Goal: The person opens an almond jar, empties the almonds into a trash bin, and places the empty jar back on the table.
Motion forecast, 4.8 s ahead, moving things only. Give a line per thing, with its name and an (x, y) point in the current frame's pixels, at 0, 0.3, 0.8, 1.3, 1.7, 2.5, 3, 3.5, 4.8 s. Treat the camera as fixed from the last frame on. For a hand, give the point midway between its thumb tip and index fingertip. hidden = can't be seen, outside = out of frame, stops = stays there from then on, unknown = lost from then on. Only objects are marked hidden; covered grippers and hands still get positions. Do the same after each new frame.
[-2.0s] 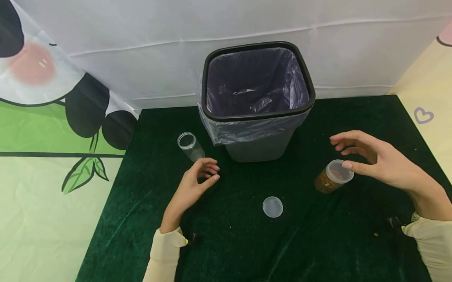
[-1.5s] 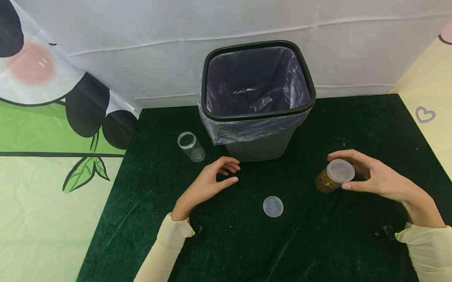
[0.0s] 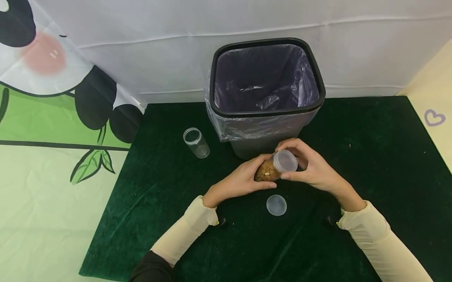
clear plastic almond jar: (273, 168) (270, 168) (270, 165) (269, 165) (269, 166) (271, 176) (271, 178) (268, 174) (267, 171)
round translucent plastic lid: (285, 161) (283, 161) (285, 160) (285, 160) (286, 162) (289, 173) (290, 176) (286, 173) (285, 169)
left hand: (269, 171) (267, 171) (265, 168) (262, 165) (264, 169) (268, 180) (268, 182) (264, 175) (262, 173)
right hand: (274, 162) (272, 161) (274, 160) (275, 159) (275, 161) (277, 170) (274, 175) (274, 176) (275, 172)

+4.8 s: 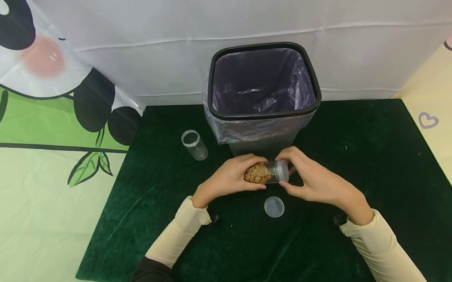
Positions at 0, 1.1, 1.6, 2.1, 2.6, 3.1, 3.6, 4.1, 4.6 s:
right hand: (272, 174) (271, 171) (273, 172) (272, 169) (272, 170) (273, 170) (274, 169) (275, 167) (279, 167)

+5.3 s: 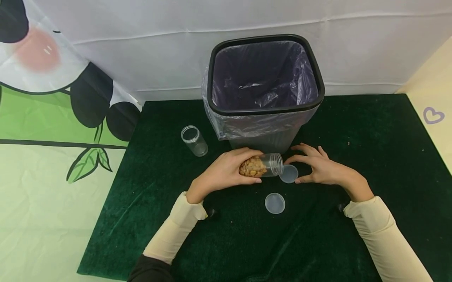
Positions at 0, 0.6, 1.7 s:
clear plastic almond jar: (261, 165) (261, 168) (224, 88)
left hand: (256, 168) (257, 172) (216, 95)
right hand: (284, 173) (287, 166) (321, 79)

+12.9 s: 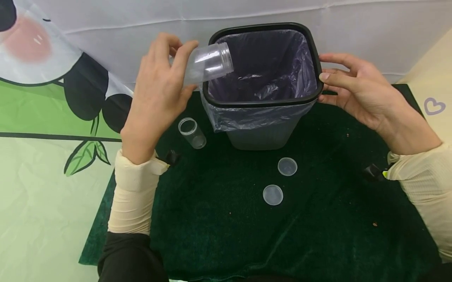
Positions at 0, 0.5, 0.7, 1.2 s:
clear plastic almond jar: (206, 63) (183, 67) (166, 76) (152, 108)
left hand: (189, 64) (176, 74) (163, 85) (150, 112)
right hand: (314, 68) (322, 79) (327, 87) (337, 105)

